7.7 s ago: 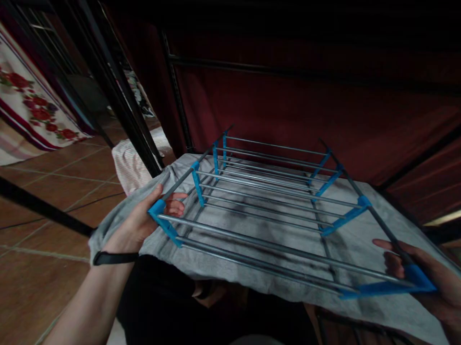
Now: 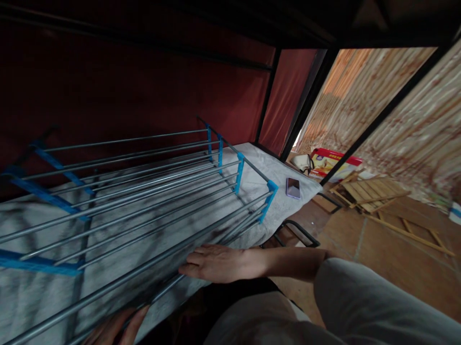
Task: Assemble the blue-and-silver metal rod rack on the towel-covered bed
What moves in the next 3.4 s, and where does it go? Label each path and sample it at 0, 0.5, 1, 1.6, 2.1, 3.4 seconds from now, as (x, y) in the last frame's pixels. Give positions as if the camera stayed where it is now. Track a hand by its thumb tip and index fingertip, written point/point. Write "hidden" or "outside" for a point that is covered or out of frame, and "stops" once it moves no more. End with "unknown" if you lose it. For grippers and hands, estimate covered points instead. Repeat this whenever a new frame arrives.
blue-and-silver metal rod rack: (155, 203) (152, 202) (142, 212) (155, 214) (145, 218) (125, 215)
silver metal rod: (173, 282) (168, 282) (166, 286) (175, 289) (164, 295) (142, 303)
right hand: (197, 274)/(185, 275) (191, 277)/(177, 274) (170, 290)/(153, 292) (176, 282)/(158, 286) (142, 311)/(125, 310) outside

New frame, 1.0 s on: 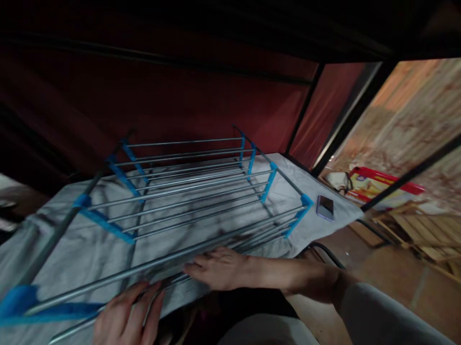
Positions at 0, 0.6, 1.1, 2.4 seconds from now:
blue-and-silver metal rod rack: (186, 201) (196, 205) (188, 207) (176, 201)
silver metal rod: (196, 271) (202, 277) (194, 279) (177, 279)
left hand: (155, 301)/(159, 293) (39, 304)/(88, 302) (20, 318)/(87, 311) (28, 299)/(75, 312)
right hand: (199, 276)/(185, 273) (204, 271)/(189, 270) (176, 287)/(163, 281) (118, 314)/(106, 311)

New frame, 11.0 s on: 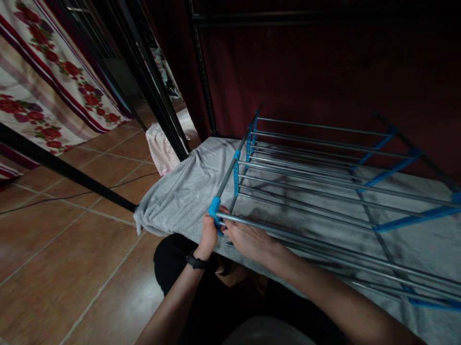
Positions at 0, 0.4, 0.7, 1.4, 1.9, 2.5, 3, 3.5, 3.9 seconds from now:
blue-and-silver metal rod rack: (310, 192) (306, 192) (310, 193) (304, 191) (294, 185) (292, 185) (290, 182) (291, 178) (288, 179)
silver metal rod: hidden (290, 262) (297, 261) (292, 256) (299, 258) (296, 259) (296, 253) (287, 246) (283, 246)
right hand: (225, 229)/(218, 219) (278, 267)/(266, 255) (280, 261)/(267, 249) (276, 255)/(266, 242) (276, 255)/(269, 242) (388, 313)/(377, 298) (418, 291)/(410, 290) (416, 292)/(407, 293) (409, 303)/(398, 293)

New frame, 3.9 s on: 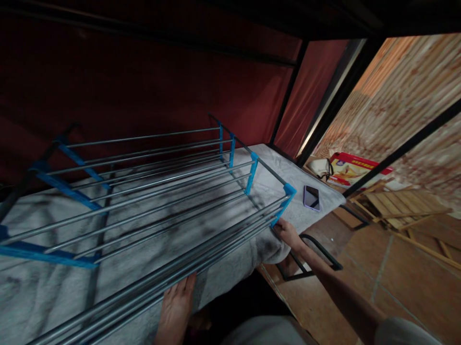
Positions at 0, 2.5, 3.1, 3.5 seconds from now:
blue-and-silver metal rod rack: (166, 203) (170, 205) (169, 194) (167, 198)
left hand: (180, 290)/(194, 275) (189, 314)/(198, 285) (201, 226)/(213, 212) (210, 209)/(222, 201)
right hand: (276, 228)/(272, 227) (249, 202)/(246, 197) unknown

